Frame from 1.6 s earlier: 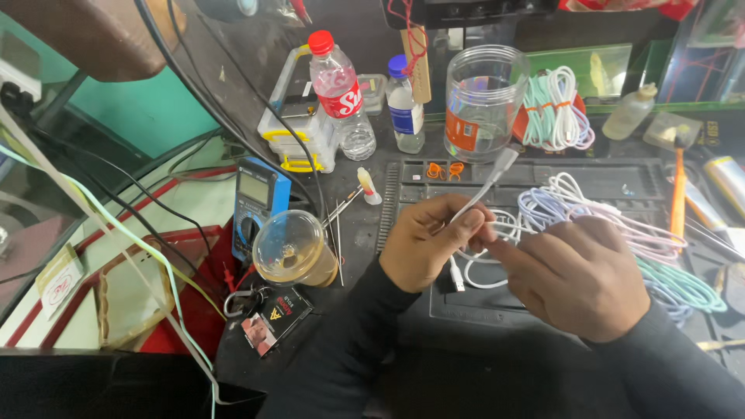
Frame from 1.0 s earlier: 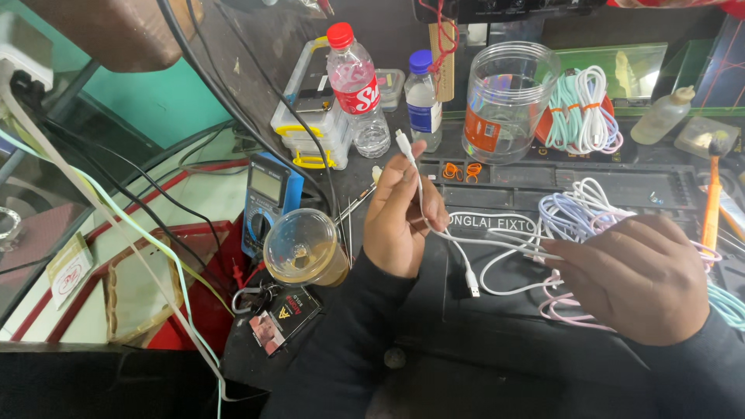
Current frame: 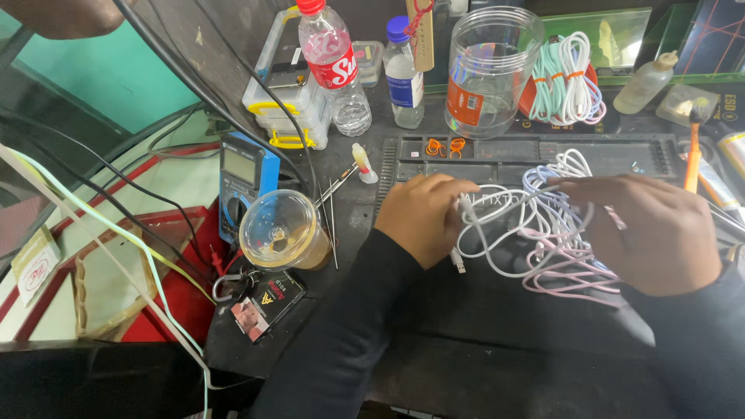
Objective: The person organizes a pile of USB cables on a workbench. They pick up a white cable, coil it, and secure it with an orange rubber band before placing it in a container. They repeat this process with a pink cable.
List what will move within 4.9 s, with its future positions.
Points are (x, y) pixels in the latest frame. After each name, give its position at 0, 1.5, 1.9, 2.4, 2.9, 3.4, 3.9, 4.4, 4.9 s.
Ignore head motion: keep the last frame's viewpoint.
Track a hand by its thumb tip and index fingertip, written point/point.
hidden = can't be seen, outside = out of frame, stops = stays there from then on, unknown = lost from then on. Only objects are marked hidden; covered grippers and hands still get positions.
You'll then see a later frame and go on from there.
white USB cable: (495, 227) (490, 166) (502, 182) (522, 188) (502, 268) (479, 131) (469, 147) (497, 261) (512, 304)
left hand: (448, 208)/(473, 192) (478, 153)/(480, 138) (515, 188)/(510, 182) (576, 258)/(532, 208) (576, 279)/(529, 218) (501, 180)/(470, 120) (516, 188)/(448, 138) (424, 178)/(431, 164) (505, 245)/(516, 217)
right hand: (594, 199)/(572, 194) (506, 186)/(506, 184) (520, 206)/(509, 199) (591, 182)/(570, 200) (661, 198)/(605, 184) (654, 177)/(598, 197) (660, 213)/(610, 218) (688, 167)/(666, 153) (655, 215)/(613, 168)

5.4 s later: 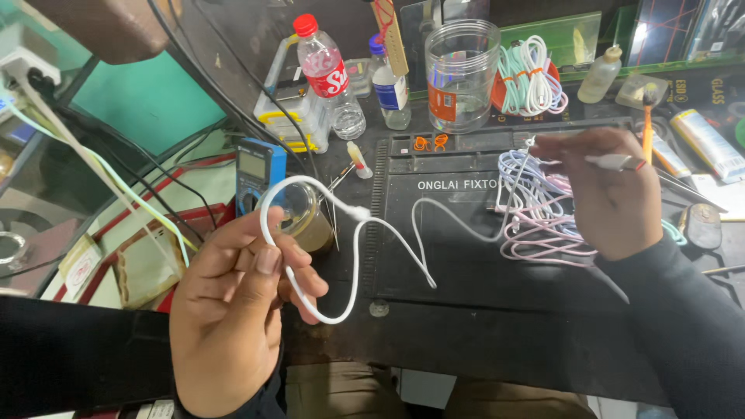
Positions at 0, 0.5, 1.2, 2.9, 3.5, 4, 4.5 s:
white USB cable: (372, 223) (456, 229) (449, 252) (436, 183) (481, 234) (492, 224) (511, 244)
left hand: (269, 258)/(280, 220) (426, 214)/(431, 194) (562, 325)/(563, 310) (450, 173)/(469, 175) (447, 174)/(453, 212) (447, 183)/(437, 219) (485, 235)/(490, 258)
right hand: (572, 150)/(575, 150) (530, 205)/(498, 196) (566, 203)/(559, 202) unknown

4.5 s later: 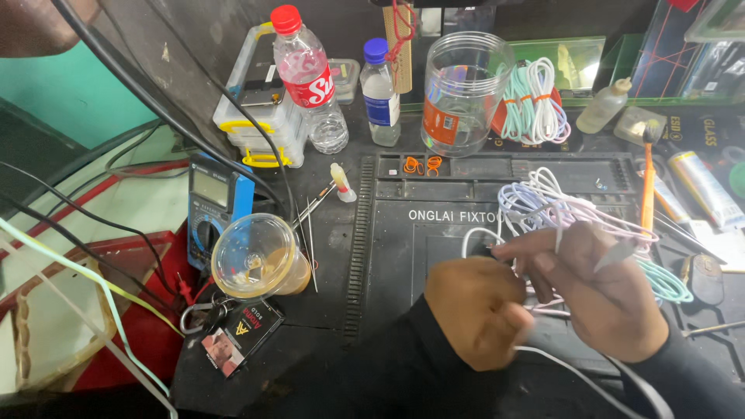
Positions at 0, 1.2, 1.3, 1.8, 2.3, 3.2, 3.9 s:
white USB cable: (536, 308) (495, 284) (504, 286) (499, 286) (500, 290) (495, 292) (462, 205)
left hand: (524, 317)/(508, 321) (440, 206)/(449, 169) (458, 213)/(461, 177) (501, 241)/(499, 215) (498, 245)/(492, 215) (486, 230)/(511, 216) (401, 226)/(429, 231)
right hand: (544, 261)/(548, 271) (596, 255)/(562, 274) (585, 231)/(566, 249) (511, 246)/(511, 231) (512, 244)/(513, 233) (505, 234)/(514, 239) (512, 300)/(447, 307)

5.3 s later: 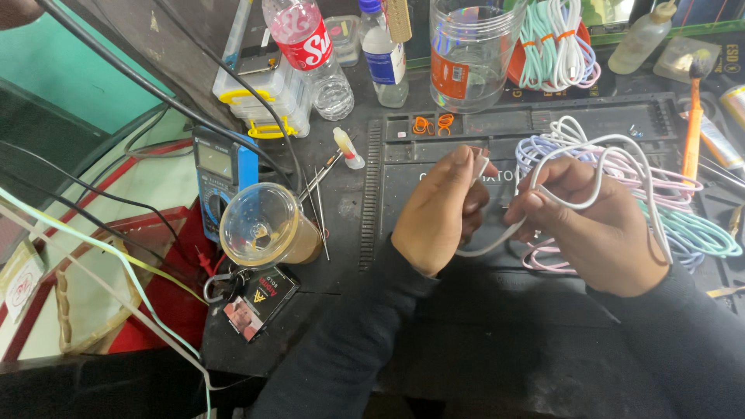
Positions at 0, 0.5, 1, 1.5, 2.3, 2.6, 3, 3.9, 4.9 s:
white USB cable: (559, 192) (552, 190) (522, 154) (447, 176) (499, 185) (484, 189) (468, 194) (437, 206) (472, 194)
left hand: (463, 148)/(492, 177) (497, 173)/(499, 186) (478, 171)/(477, 172) (443, 154)/(443, 139) (465, 153)/(480, 179) (447, 158)/(473, 163) (406, 178)/(473, 168) (355, 148)/(418, 152) (480, 162)/(497, 167)
right hand: (528, 194)/(529, 193) (527, 201)/(511, 189) (543, 185)/(527, 213) (610, 199)/(605, 159) (517, 199)/(522, 196) (501, 205)/(501, 186) (495, 199)/(498, 188) (468, 239)/(456, 240) (485, 231)/(499, 232)

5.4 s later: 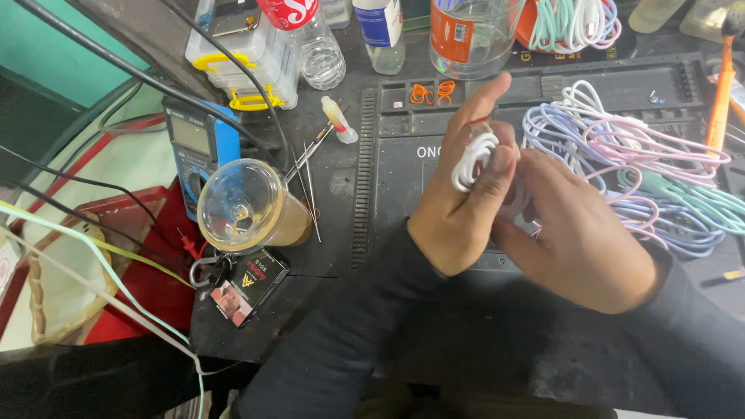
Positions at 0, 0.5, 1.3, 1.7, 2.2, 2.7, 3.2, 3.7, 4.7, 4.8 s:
white USB cable: (487, 172) (473, 167) (521, 158) (518, 164) (517, 154) (520, 167) (510, 180) (541, 182) (512, 161) (511, 154)
left hand: (501, 149)/(501, 91) (505, 150)/(516, 156) (477, 167)/(491, 135) (495, 154)/(512, 142) (472, 151)/(500, 143) (455, 157)/(502, 150) (475, 195)/(492, 119) (528, 200)/(507, 214) (526, 169)/(560, 159) (522, 162)/(547, 128)
right hand: (500, 215)/(510, 202) (501, 184)/(511, 180) (536, 176)/(556, 152) (534, 185)/(566, 146) (570, 150)/(577, 155) (563, 211)/(596, 184) (530, 202)/(573, 201) (563, 200)/(580, 156) (522, 191)/(531, 196) (527, 186)/(538, 194)

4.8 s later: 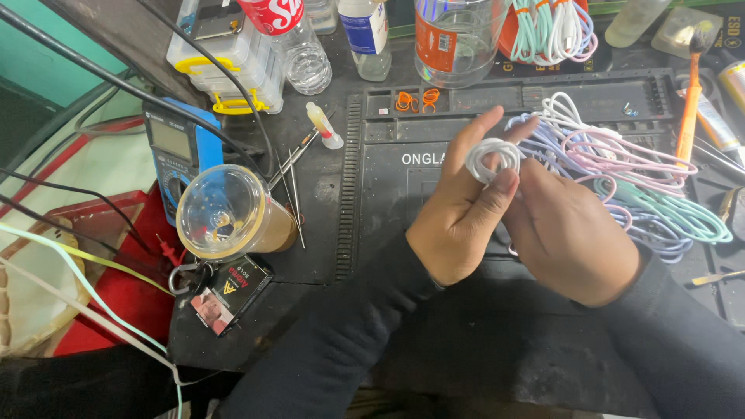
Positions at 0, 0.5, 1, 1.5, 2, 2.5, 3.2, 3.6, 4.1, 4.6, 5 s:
white USB cable: (496, 165) (489, 173) (476, 167) (539, 165) (541, 204) (507, 165) (534, 205) (507, 164) (482, 152) (466, 152) (514, 161)
left hand: (506, 175)/(530, 142) (460, 155)/(491, 168) (440, 142)/(474, 138) (504, 174)/(512, 150) (528, 204)/(568, 195) (499, 170)/(518, 173) (532, 215)/(564, 192) (506, 165)/(526, 146) (493, 158)/(514, 148) (486, 153)/(498, 147) (520, 186)/(547, 172)
right hand: (511, 197)/(521, 205) (499, 195)/(525, 193) (518, 160)/(510, 173) (544, 168)/(537, 210) (550, 214)/(522, 218) (524, 181)/(525, 210) (548, 202)/(551, 252) (522, 160)/(520, 208) (506, 183)/(506, 168) (498, 174)/(505, 174) (527, 183)/(521, 209)

